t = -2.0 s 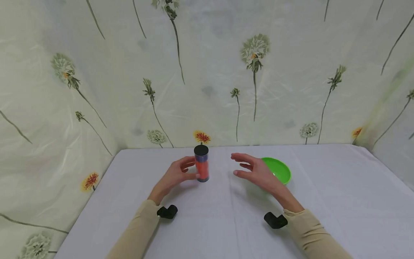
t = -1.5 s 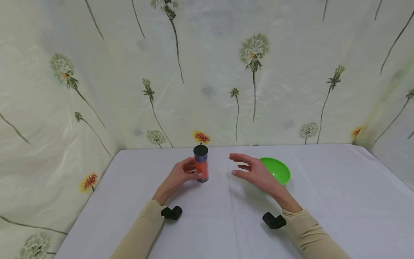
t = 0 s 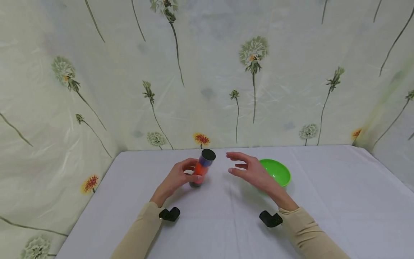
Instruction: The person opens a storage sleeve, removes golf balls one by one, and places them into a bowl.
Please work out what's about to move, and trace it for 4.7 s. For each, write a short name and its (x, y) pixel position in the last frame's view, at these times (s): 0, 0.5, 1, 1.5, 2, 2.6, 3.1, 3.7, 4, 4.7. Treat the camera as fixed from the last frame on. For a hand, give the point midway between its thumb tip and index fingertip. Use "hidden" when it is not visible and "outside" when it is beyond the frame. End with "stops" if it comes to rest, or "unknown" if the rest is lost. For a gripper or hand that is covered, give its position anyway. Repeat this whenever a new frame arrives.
black sleeve cap: (208, 155) (211, 158) (215, 159) (218, 162) (221, 165) (221, 168) stops
blue golf ball: (206, 161) (208, 163) (209, 164) (212, 166) (214, 168) (215, 170) (214, 170) stops
right hand: (234, 161) (234, 162) (233, 163) (232, 164) (230, 165) (228, 167) (228, 168) (228, 167) (228, 169) (228, 171)

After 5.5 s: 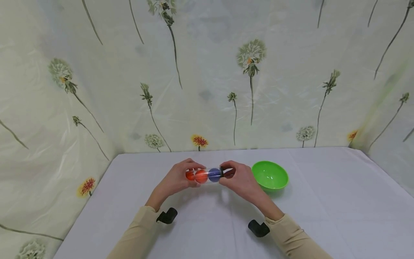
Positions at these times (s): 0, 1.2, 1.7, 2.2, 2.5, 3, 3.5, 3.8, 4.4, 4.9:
blue golf ball: (215, 175) (214, 175) (212, 175) (211, 173) (211, 171) stops

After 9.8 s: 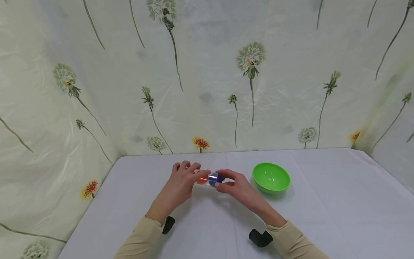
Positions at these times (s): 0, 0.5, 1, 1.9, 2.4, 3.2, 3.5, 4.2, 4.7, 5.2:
blue golf ball: (215, 179) (220, 178) (220, 176) (227, 177) (243, 171) (266, 169) (270, 172) (272, 176) (272, 178) (271, 181)
right hand: (222, 177) (224, 174) (224, 173) (232, 175) (248, 170) (270, 168) (275, 171) (277, 175) (278, 175) (269, 170)

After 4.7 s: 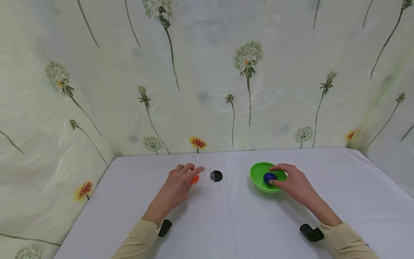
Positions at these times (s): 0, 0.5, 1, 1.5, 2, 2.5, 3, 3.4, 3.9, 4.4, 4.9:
orange golf ball: (194, 179) (194, 179) (195, 179) (194, 179) (193, 178) (194, 177) (193, 175) (192, 173) (198, 176) (212, 178) (215, 175)
right hand: (275, 175) (266, 169) (251, 168) (239, 171) (232, 173) (224, 174) (219, 174) (218, 175) (217, 175) (219, 176) (221, 173)

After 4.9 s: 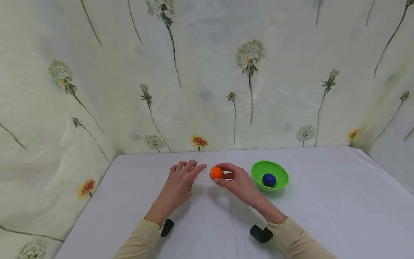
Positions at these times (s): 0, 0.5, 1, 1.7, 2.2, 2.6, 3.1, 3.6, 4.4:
orange golf ball: (216, 173) (218, 173) (219, 172) (227, 169) (238, 165) (246, 163) (254, 163) (263, 162) (272, 165)
right hand: (223, 172) (224, 171) (225, 170) (233, 168) (243, 164) (251, 162) (259, 162) (268, 161) (277, 163)

